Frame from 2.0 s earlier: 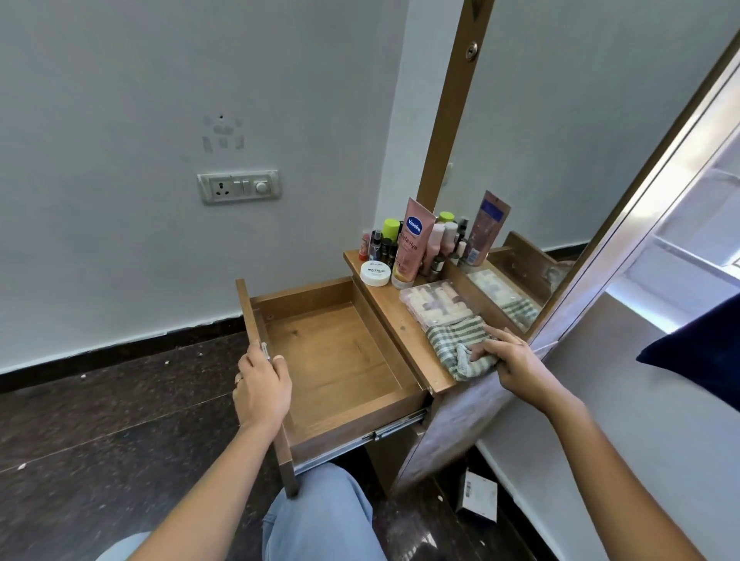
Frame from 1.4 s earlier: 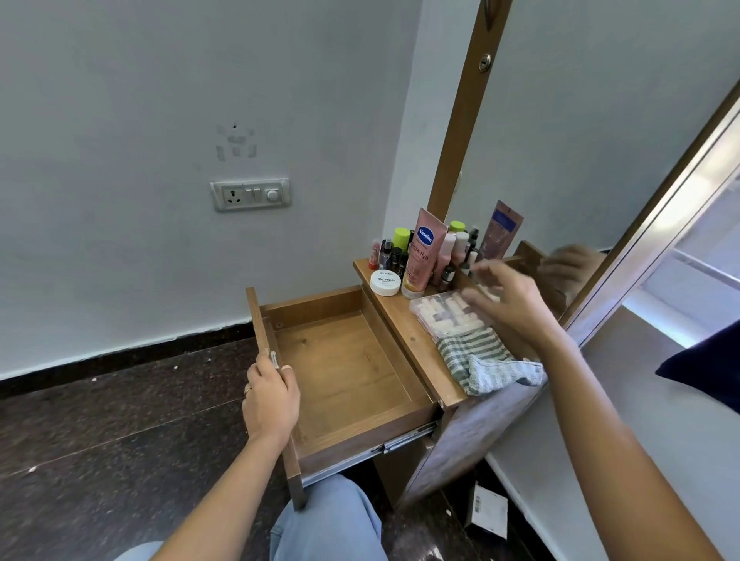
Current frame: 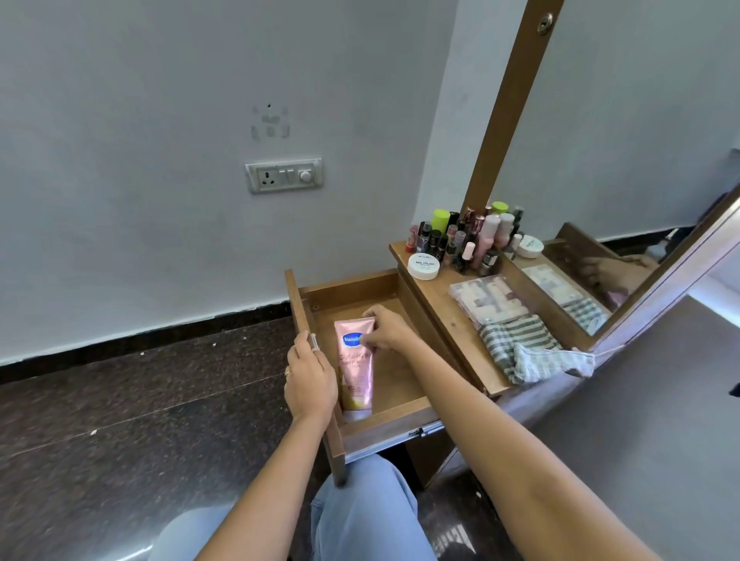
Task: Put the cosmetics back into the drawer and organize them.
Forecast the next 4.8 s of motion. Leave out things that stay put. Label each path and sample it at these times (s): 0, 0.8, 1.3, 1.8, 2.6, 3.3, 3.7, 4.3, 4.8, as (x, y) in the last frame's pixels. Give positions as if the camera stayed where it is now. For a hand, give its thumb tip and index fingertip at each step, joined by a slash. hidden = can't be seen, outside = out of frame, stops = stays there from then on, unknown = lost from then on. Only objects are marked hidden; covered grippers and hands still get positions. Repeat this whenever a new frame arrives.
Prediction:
pink Vaseline lotion tube: (356, 365) (350, 380) stops
clear plastic box of false nails: (488, 300) (488, 300) (478, 292) (448, 305) (405, 360) (406, 373) (407, 374) (414, 375) (413, 377)
right hand: (364, 344)/(365, 324) (454, 290)/(481, 278) (450, 326)/(502, 285) (434, 326)/(457, 301) (394, 374)/(400, 342) (387, 386)/(386, 360) (372, 391)/(381, 349) (388, 404)/(387, 361) (410, 293)/(410, 267)

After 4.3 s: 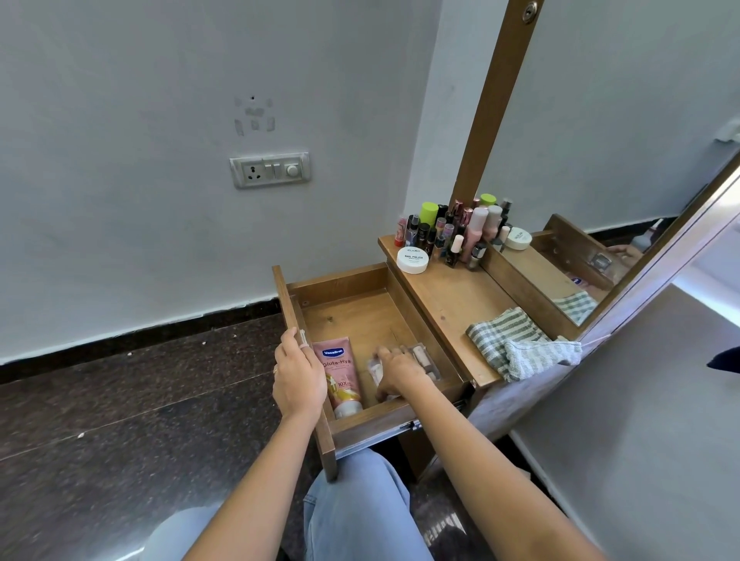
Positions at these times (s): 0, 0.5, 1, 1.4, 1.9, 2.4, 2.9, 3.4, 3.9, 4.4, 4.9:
round white jar: (413, 259) (413, 259) (415, 261) (437, 275) stops
dark nail polish with pale pink cap: (454, 251) (454, 251) (454, 251) (454, 251) (454, 251) (457, 246) (454, 249) (385, 261) (382, 288) (382, 284) (382, 279)
right hand: (378, 399)/(377, 356) (398, 288)/(398, 261) (411, 283)/(415, 263) (432, 281)/(445, 272) (438, 269)/(449, 259) (470, 238)/(461, 234) (471, 235)/(460, 231) (394, 250)/(388, 248) (380, 262)/(380, 263) (383, 269)/(383, 266) (392, 233)/(394, 230)

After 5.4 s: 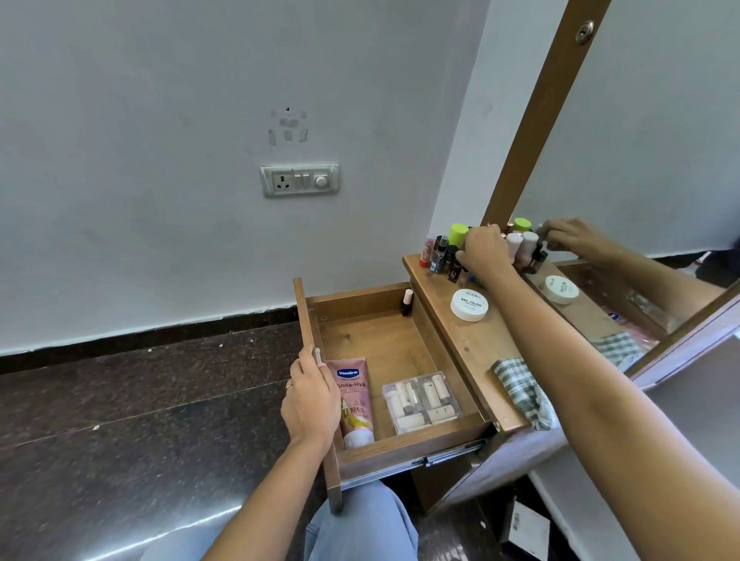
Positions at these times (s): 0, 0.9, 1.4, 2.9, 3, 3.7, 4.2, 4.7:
dark nail polish with black cap: (454, 268) (406, 303) (405, 316) stops
dark glitter nail polish with black cap: (446, 260) (446, 260) (446, 260) (453, 261) (451, 258) (411, 326) stops
right hand: (465, 251)/(474, 247) (401, 285)/(406, 274) (407, 294)/(407, 283) (460, 242)/(465, 245) (464, 241)/(463, 239) (410, 312)/(408, 306) (413, 310)/(409, 308) (410, 309)/(404, 302)

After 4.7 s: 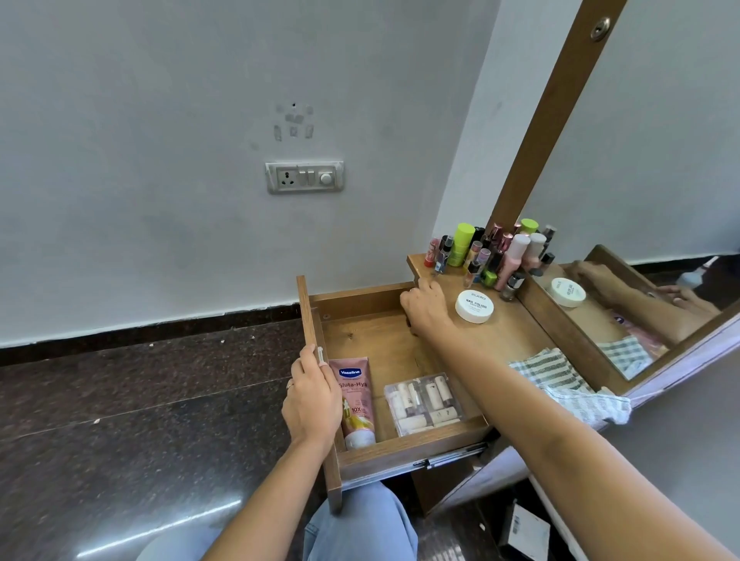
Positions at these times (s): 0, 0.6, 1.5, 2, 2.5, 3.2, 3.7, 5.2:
nude brown nail polish with black cap: (471, 275) (471, 276) hidden hidden hidden (403, 342) (396, 343) (406, 341)
right hand: (414, 310)/(408, 302) (484, 263)/(475, 257) (418, 311)/(412, 301) (420, 315)/(416, 319) (419, 316)/(416, 318) (428, 289)/(419, 285) (406, 334)/(395, 328) (409, 343)/(412, 331)

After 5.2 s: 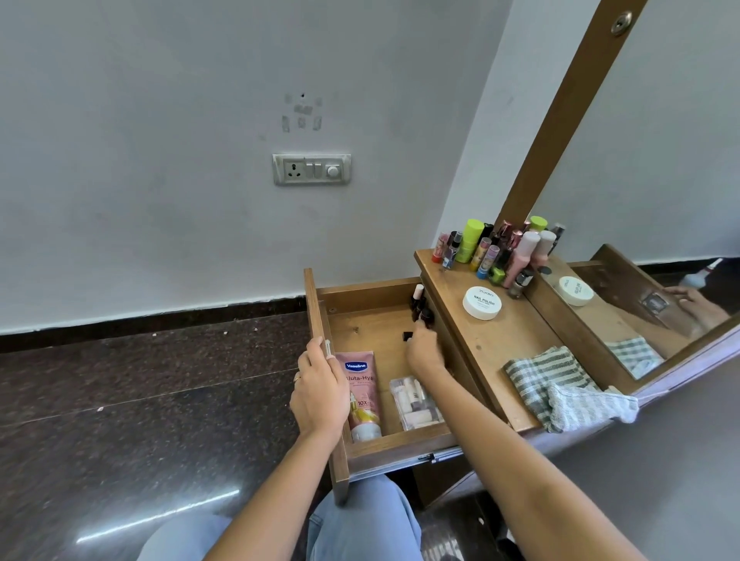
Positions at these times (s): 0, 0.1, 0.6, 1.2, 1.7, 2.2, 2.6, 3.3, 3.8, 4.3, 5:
nude brown nail polish with black cap: (412, 337) (411, 336) (423, 332) (428, 329) stops
lip balm with blue base: (488, 261) (488, 261) (488, 261) (488, 261) (488, 261) (488, 261) (488, 261) (488, 261) (485, 264) (482, 255) (336, 306)
right hand: (415, 339)/(418, 326) (415, 340)/(415, 333) (417, 344)/(428, 339) (423, 339)/(425, 340) (430, 350)/(432, 350) (419, 352)/(425, 333) (418, 352)/(427, 334) (507, 235)/(496, 224) (502, 245)/(491, 243) (500, 240)/(494, 239) (340, 299)/(338, 298)

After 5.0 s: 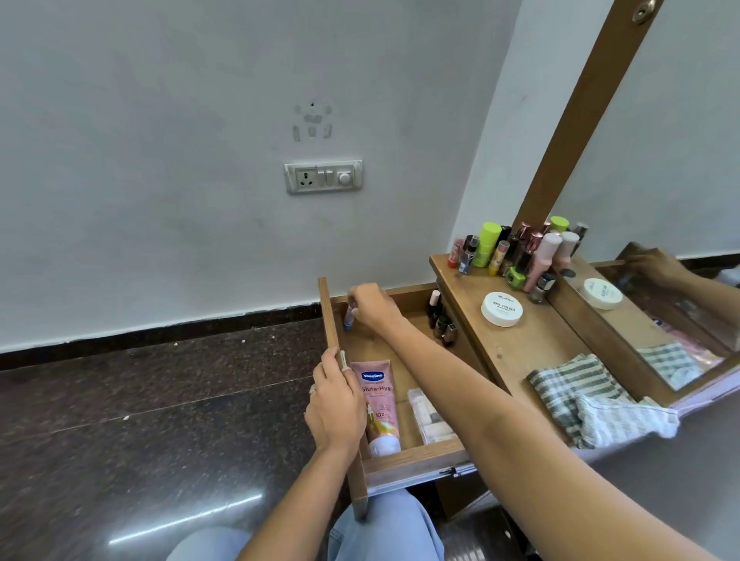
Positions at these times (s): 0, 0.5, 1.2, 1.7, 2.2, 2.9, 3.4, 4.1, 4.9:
lip balm with yellow base: (498, 258) (498, 258) (498, 258) (490, 255) (478, 251) (349, 322) stops
right hand: (355, 308)/(352, 307) (349, 311)/(345, 305) (513, 240)/(509, 237) unknown

